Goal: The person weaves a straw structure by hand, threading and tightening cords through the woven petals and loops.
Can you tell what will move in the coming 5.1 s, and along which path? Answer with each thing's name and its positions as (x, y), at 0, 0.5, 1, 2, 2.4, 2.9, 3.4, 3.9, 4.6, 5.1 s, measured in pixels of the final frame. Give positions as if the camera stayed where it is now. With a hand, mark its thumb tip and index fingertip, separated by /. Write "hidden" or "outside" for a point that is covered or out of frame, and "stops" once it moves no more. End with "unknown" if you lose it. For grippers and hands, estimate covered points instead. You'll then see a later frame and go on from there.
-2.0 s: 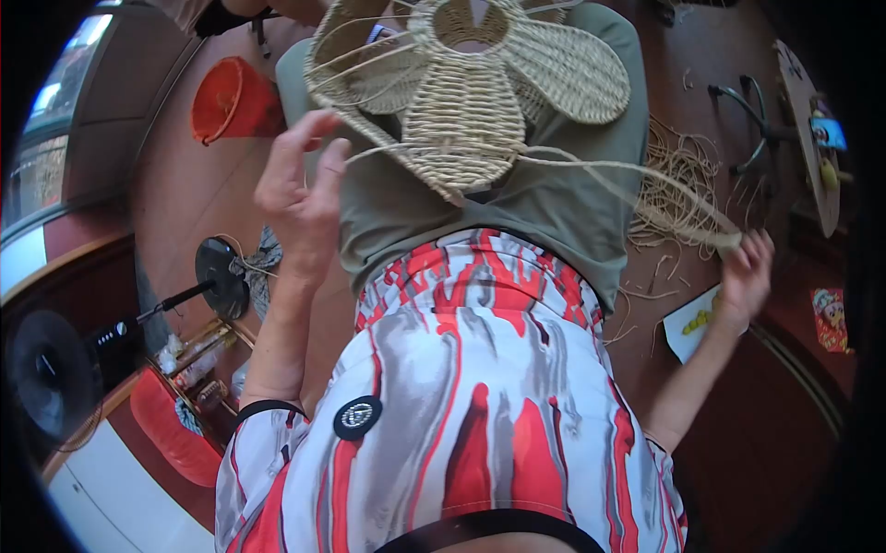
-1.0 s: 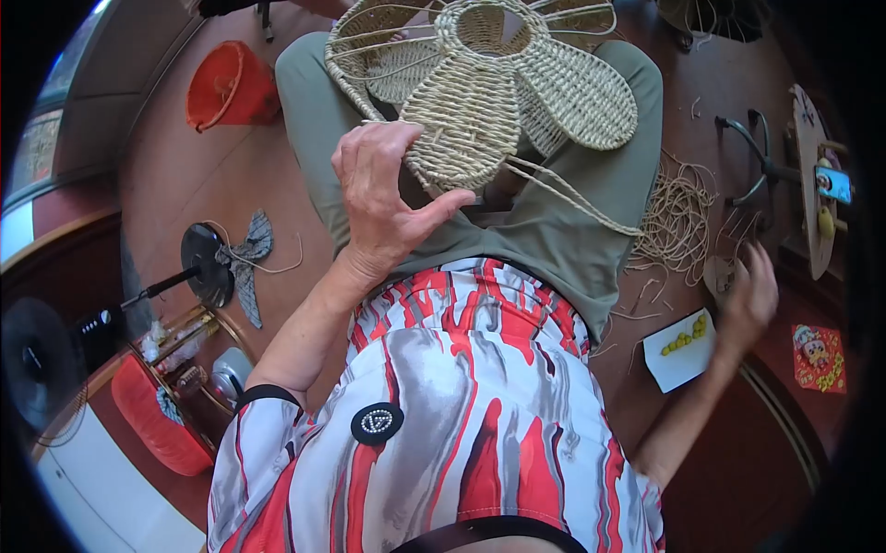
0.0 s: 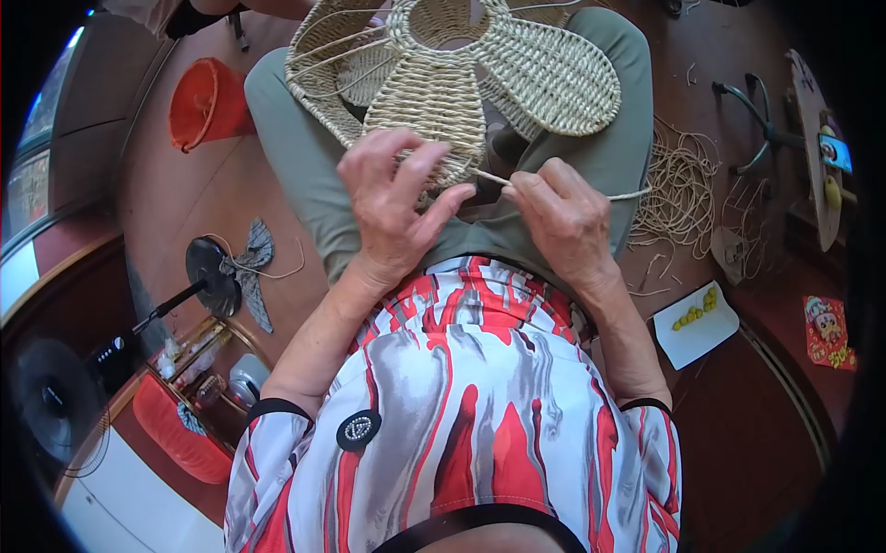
woven straw basket with petal pattern: (443, 76) (438, 72) (435, 83) (436, 87) (454, 82) (450, 92) (449, 91) (465, 94) (458, 95) (453, 96)
long straw weaving cord: (554, 191) (677, 158) (517, 218) (619, 205) (524, 175) (581, 233) (557, 187) (562, 221) (453, 262) (510, 236)
left hand: (466, 190)/(439, 153) (466, 171)/(454, 163) (466, 176)/(449, 147) (474, 179)/(432, 129) (475, 172)/(415, 112) (482, 191)/(477, 175) (482, 180)/(479, 169) (489, 207)/(487, 190) unknown
right hand: (508, 201)/(522, 191) (812, 208)/(819, 194) (479, 163)/(472, 146) (770, 297)/(772, 287) (542, 211)/(553, 177) (665, 287)/(669, 292) (635, 224)/(640, 207) (547, 198)/(545, 183) (509, 297)/(488, 295) (473, 178)/(464, 163)

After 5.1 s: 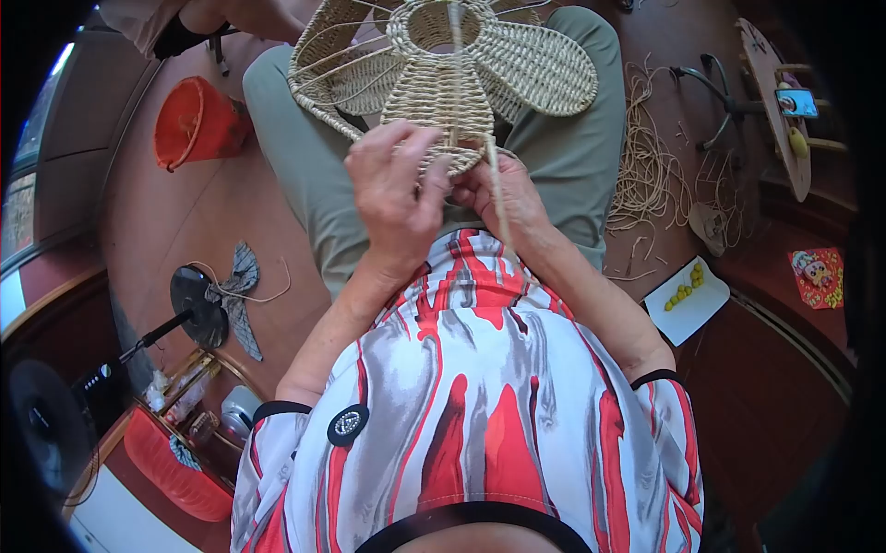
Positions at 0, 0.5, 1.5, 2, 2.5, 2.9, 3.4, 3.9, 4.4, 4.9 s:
woven straw basket with petal pattern: (440, 76) (436, 70) (447, 78) (437, 81) (413, 62) (413, 62) (423, 65) (474, 39) (495, 26) (508, 29)
long straw weaving cord: (501, 207) (561, 182) (356, 173) (343, 164) (242, 98) (616, 118) (551, 132) (592, 143) (591, 155) (576, 137)
left hand: (445, 160)/(438, 133) (424, 145)/(420, 134) (311, 169)/(291, 144) (303, 173)/(306, 174) unknown
right hand: (461, 155)/(451, 143) (446, 137)/(427, 127) (492, 166)/(495, 149) (483, 158)/(471, 158) (380, 137)/(359, 91) (739, 83)/(739, 58) (432, 160)/(422, 140) (402, 164)/(382, 117) (400, 149)/(403, 131) (400, 152)/(402, 136)

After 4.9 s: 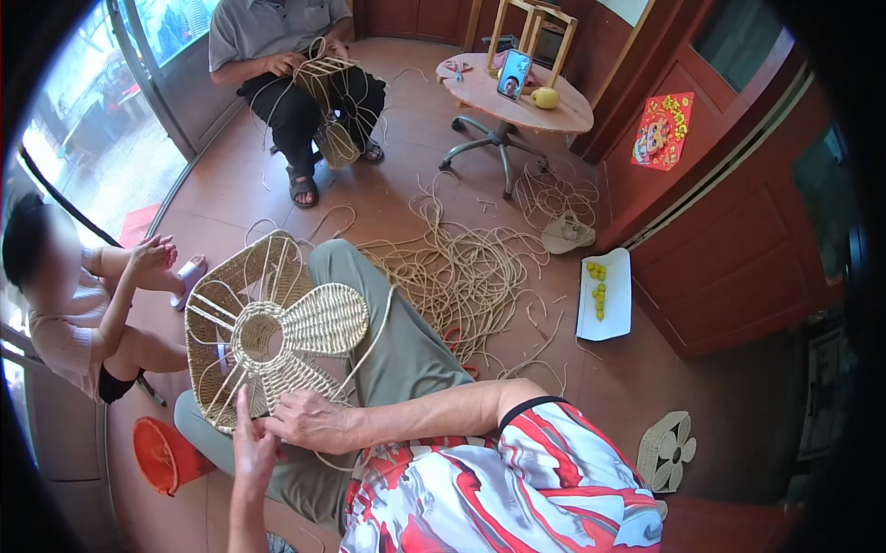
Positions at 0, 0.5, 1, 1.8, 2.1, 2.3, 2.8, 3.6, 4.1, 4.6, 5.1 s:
woven straw basket with petal pattern: (274, 335) (274, 339) (277, 338) (273, 384) (265, 386) (241, 402) (271, 387) (266, 387) (269, 384) stops
long straw weaving cord: (374, 339) (355, 466) (207, 502) (266, 445) (254, 449) (236, 460) (406, 324) (324, 355) (326, 347) (341, 337) (214, 453)
left hand: (276, 433)/(241, 387) (257, 433)/(241, 376) (116, 525)/(110, 528) (259, 456)/(262, 456) (246, 465)/(244, 465) (223, 469)/(210, 460) (277, 430)/(272, 425) (271, 429)/(250, 414) (274, 432)/(246, 398) (271, 433)/(244, 389) (137, 484)/(128, 481)
right hand: (286, 434)/(281, 425) (307, 384)/(304, 374) (370, 345)/(366, 334) (335, 414)/(320, 390) (323, 419)/(298, 402) (260, 445)/(235, 434) (448, 199)/(437, 184) (296, 423)/(279, 424) (284, 426)/(272, 421) (288, 413)/(265, 395) (367, 375)/(353, 365)

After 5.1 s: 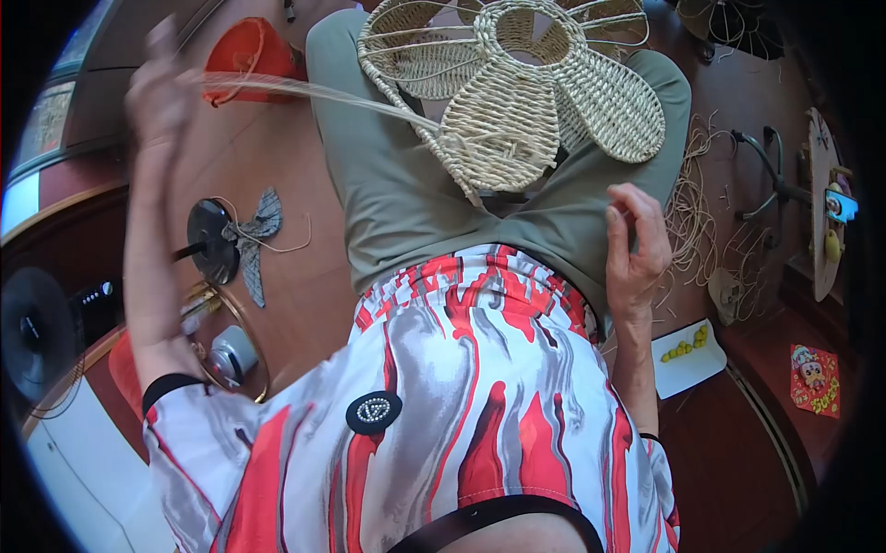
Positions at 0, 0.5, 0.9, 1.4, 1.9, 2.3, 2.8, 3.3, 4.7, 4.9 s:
woven straw basket with petal pattern: (509, 83) (508, 87) (507, 91) (507, 89) (509, 87) (523, 87) (527, 88) (526, 89) (504, 91) (502, 85)
long straw weaving cord: (318, 91) (376, 147) (392, 145) (353, 128) (356, 141) (463, 134) (360, 151) (365, 153) (613, 185) (617, 186)
left hand: (179, 77)/(170, 70) (353, 153)/(345, 129) (351, 155)/(352, 152) (227, 97)/(239, 124) (243, 99)/(271, 108) (457, 143)/(462, 130) (467, 136)/(476, 129) (477, 148)/(488, 137) (412, 143)/(415, 118) (424, 147)/(427, 123)
right hand: (610, 210)/(617, 189) (515, 181)/(500, 170) (505, 178)/(497, 163) (481, 169)/(480, 142) (497, 157)/(472, 130) (492, 155)/(475, 130) (492, 155)/(476, 131) (502, 158)/(489, 141) (724, 232)/(742, 193) (782, 270)/(769, 207)

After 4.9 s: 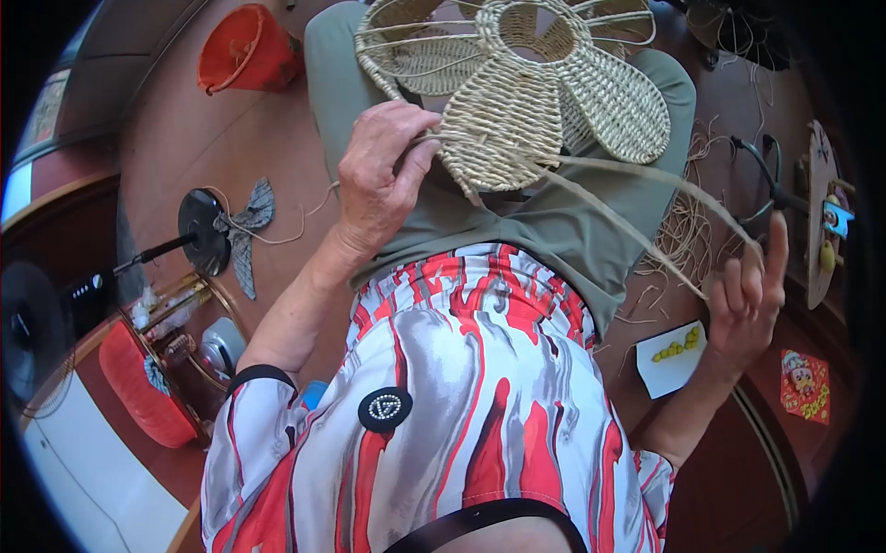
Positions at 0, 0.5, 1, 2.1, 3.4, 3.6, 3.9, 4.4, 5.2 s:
woven straw basket with petal pattern: (509, 83) (511, 94) (514, 93) (530, 91) (522, 92) (516, 89) (518, 92) (536, 91) (520, 87)
long straw weaving cord: (623, 194) (658, 233) (651, 243) (544, 284) (546, 180) (559, 183) (566, 186) (594, 204) (631, 270)
left hand: (426, 143)/(430, 119) (445, 159)/(452, 134) (429, 135)/(432, 112) (511, 149)/(516, 139) (473, 186)/(446, 123) (480, 197)/(434, 129) (494, 205)/(452, 139) (562, 212)/(571, 179) (514, 195)/(521, 180)
right hand: (781, 284)/(770, 220) (800, 314)/(795, 299) (793, 346)/(800, 328) (532, 175)/(517, 158) (557, 214)/(568, 192) (569, 199)/(589, 209) (580, 200)/(594, 207) (628, 219)/(641, 219) (549, 167)/(555, 144)

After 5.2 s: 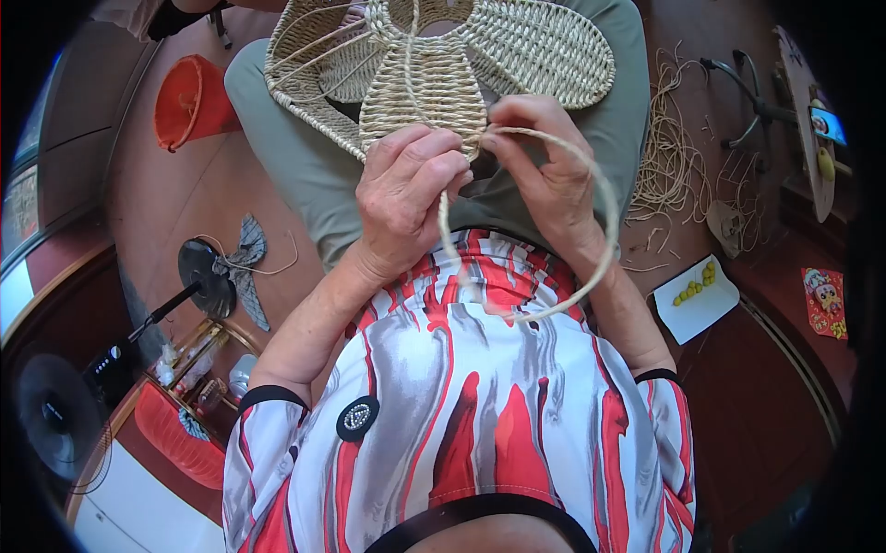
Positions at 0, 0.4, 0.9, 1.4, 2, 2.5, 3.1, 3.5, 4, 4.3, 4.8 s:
woven straw basket with petal pattern: (429, 66) (433, 62) (439, 63) (446, 59) (453, 55) (439, 62) (443, 56) (446, 56) (438, 63) stops
long straw weaving cord: (609, 228) (615, 214) (636, 173) (593, 142) (544, 155) (529, 161) (613, 150) (581, 228) (574, 215) (610, 224) (601, 212)
left hand: (463, 178)/(462, 162) (452, 192)/(463, 136) (478, 166)/(450, 78) (469, 160)/(451, 69) (493, 161)/(460, 68) (486, 150)/(495, 132) (463, 81)/(473, 72) (450, 91)/(461, 70) (432, 148)/(463, 132) (435, 149)/(466, 134) (425, 123)/(452, 101)
right hand: (491, 139)/(491, 113) (477, 150)/(462, 128) (770, 210)/(779, 199) (522, 162)/(522, 145) (570, 164)/(589, 177) (559, 180)/(570, 181) (720, 175)/(722, 163) (642, 152)/(634, 132) (496, 143)/(500, 121) (488, 139)/(472, 122) (454, 145)/(441, 130)

